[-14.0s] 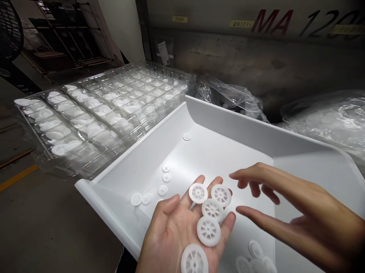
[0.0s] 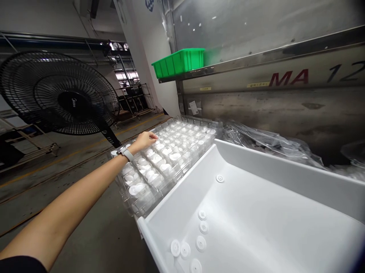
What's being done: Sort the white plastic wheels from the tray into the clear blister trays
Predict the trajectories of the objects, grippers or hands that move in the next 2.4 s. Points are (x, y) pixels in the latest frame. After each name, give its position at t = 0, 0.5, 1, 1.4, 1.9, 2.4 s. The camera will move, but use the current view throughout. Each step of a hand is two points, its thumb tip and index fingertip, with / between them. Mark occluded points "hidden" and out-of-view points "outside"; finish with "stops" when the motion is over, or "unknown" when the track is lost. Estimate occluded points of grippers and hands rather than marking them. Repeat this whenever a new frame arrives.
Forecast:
small bunch of white plastic wheels: (180, 249) (180, 249) (185, 251) (189, 254) (195, 256) (193, 262)
left hand: (158, 134)/(158, 133) (166, 144)/(165, 141) (190, 262)/(191, 248) outside/(195, 259) (196, 272)/(193, 258) (195, 272)/(196, 254)

